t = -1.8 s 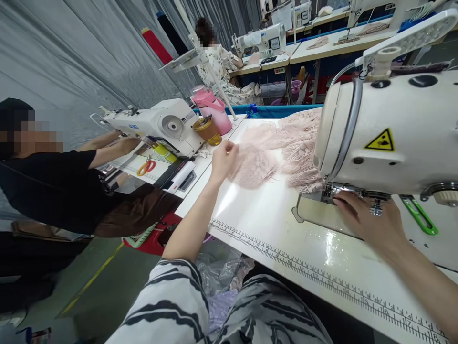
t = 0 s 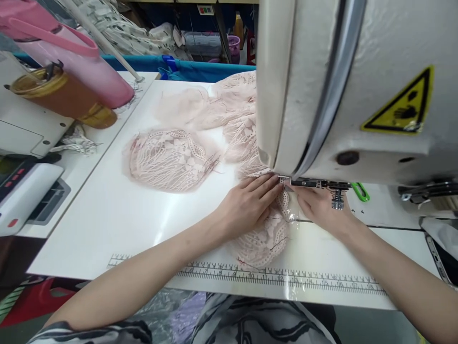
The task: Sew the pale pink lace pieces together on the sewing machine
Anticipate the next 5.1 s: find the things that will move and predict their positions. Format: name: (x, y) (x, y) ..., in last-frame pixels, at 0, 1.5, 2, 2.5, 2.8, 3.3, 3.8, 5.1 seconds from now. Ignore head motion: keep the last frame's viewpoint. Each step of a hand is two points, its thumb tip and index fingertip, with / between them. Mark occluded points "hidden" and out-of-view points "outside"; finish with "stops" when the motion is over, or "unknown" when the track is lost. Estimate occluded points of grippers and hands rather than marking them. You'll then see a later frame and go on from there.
pale pink lace piece: (263, 226) (261, 213) (266, 199) (262, 197) (261, 197) (257, 195) (259, 193) (254, 188)
left hand: (272, 203)/(282, 187) (259, 277)/(260, 267) (284, 230)/(277, 222) (274, 218)/(271, 224) (272, 215)/(267, 225) (274, 222)/(276, 210) (277, 219)/(280, 208) (267, 201)/(272, 193)
right hand: (298, 193)/(287, 181) (298, 219)/(290, 220) (298, 219)/(292, 216) (293, 223)/(286, 214) (291, 220)/(282, 221) (292, 218)/(277, 219) (293, 212)/(284, 210) (287, 206)/(276, 205)

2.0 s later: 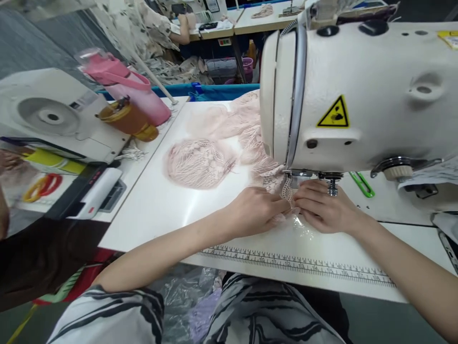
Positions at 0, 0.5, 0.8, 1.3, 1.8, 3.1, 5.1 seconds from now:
pale pink lace piece: (273, 191) (270, 190) (269, 191) (266, 189) (268, 187) (263, 183) (265, 181)
left hand: (288, 215)/(283, 212) (280, 207)/(278, 213) (279, 204)/(274, 213) (281, 211)/(283, 202) (283, 209)/(287, 201) (275, 194)/(279, 188) (276, 199)/(288, 188)
right hand: (301, 208)/(296, 206) (297, 212)/(291, 204) (296, 211)/(288, 212) (297, 209)/(284, 210) (298, 203)/(289, 202) (292, 199)/(283, 199) (294, 195)/(284, 199)

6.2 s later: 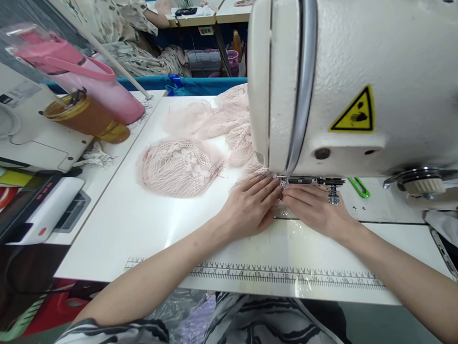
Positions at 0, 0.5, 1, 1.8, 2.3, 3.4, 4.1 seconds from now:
left hand: (275, 207)/(284, 189) (279, 204)/(286, 189) (276, 203)/(285, 192) (275, 200)/(274, 200) (277, 205)/(276, 204) (274, 206)/(284, 190) (274, 204)/(283, 189)
right hand: (292, 200)/(285, 201) (297, 194)/(292, 197) (296, 193)/(288, 191) (289, 198)/(282, 196) (287, 204)/(277, 205) stops

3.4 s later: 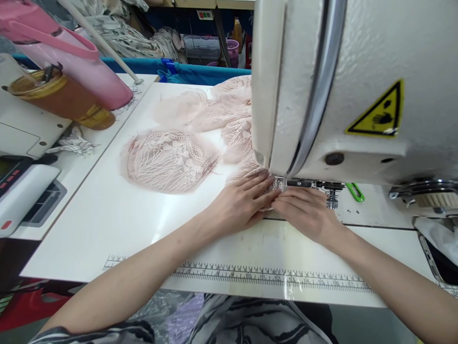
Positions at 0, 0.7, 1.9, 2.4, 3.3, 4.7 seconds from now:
right hand: (284, 203)/(276, 207) (281, 203)/(274, 207) (289, 199)/(279, 200) (289, 198)/(280, 195) (285, 209)/(277, 197) (280, 208)/(276, 193)

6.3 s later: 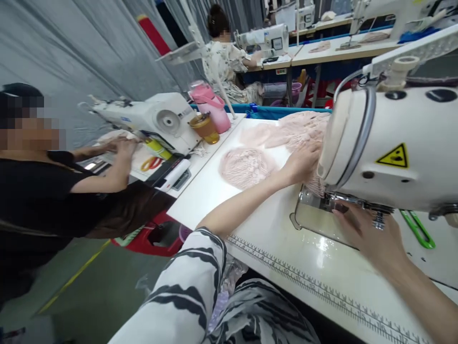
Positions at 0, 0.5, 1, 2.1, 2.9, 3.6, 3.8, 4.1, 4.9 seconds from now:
pale pink lace piece: (245, 166) (247, 169) (263, 179) (295, 212) (293, 212) (296, 208) (295, 207) (304, 203) (304, 200)

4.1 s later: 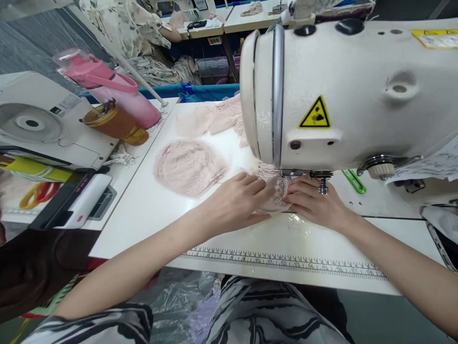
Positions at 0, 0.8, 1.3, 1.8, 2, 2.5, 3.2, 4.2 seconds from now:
pale pink lace piece: (262, 189) (262, 186) (261, 184) (261, 182) (262, 181) (260, 180) (258, 179) (257, 176)
left hand: (271, 204)/(269, 195) (273, 198)/(284, 187) (270, 197)/(283, 186) (266, 195)/(281, 183) (264, 193)/(281, 181) (270, 195)/(279, 180) (272, 195)/(278, 181) (274, 196)/(278, 191)
right hand: (291, 199)/(288, 200) (290, 200)/(278, 204) (288, 201)/(276, 203) (287, 198)/(278, 202) (284, 198)/(277, 200) (290, 194)/(279, 197) (293, 190)/(284, 191) (290, 193)/(280, 190)

